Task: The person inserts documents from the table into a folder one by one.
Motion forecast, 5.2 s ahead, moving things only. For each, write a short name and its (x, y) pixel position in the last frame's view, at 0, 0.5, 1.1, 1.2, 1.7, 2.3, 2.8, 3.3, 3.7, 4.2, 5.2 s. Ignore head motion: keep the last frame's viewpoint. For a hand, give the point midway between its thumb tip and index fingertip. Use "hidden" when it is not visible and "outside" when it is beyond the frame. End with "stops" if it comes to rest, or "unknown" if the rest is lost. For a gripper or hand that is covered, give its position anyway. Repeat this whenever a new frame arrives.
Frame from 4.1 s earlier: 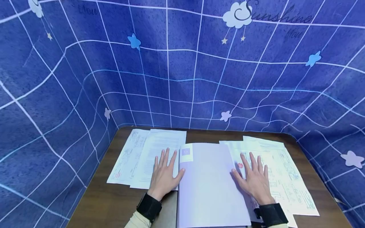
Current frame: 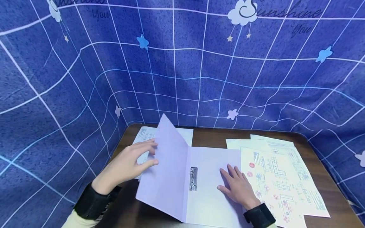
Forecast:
left hand: (153, 159) (140, 164) (143, 173) (145, 174) (158, 175) (183, 181) (185, 182) (185, 181) (183, 177) (185, 177) (189, 178)

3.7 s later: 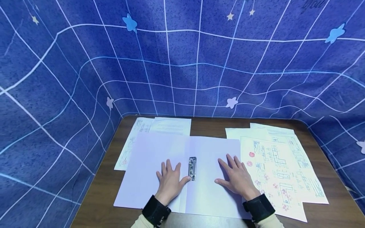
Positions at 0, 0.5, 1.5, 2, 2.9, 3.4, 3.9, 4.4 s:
left hand: (181, 171) (183, 171) (187, 171) (186, 170) (185, 160) (186, 152) (186, 150) (187, 149)

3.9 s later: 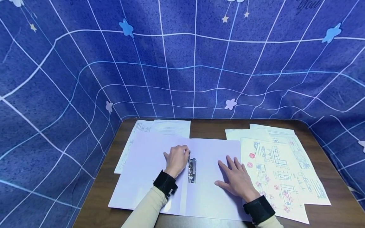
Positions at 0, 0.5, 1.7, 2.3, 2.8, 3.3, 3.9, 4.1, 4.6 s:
left hand: (186, 152) (186, 151) (183, 157) (182, 178) (183, 180) stops

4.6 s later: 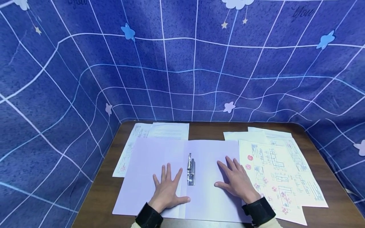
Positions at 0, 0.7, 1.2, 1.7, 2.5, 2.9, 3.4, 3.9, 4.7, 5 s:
technical drawing sheet with red stamps: (269, 177) (269, 177) (269, 177) (269, 177) (272, 175) (272, 175) (272, 176) (272, 177) (295, 157) (271, 155)

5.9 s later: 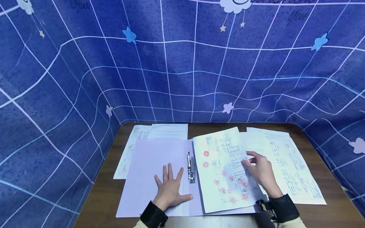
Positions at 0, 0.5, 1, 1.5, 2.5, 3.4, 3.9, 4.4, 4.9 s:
technical drawing sheet with red stamps: (227, 170) (226, 170) (221, 168) stops
right hand: (241, 157) (238, 151) (232, 153) (231, 160) (230, 170) (232, 166) (236, 161) (245, 158) (257, 157)

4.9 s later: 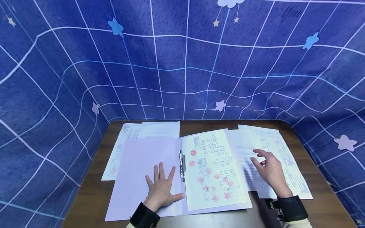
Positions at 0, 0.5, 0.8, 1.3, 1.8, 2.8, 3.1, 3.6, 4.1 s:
right hand: (249, 155) (261, 156) (265, 158) (266, 162) (264, 161) (259, 161) stops

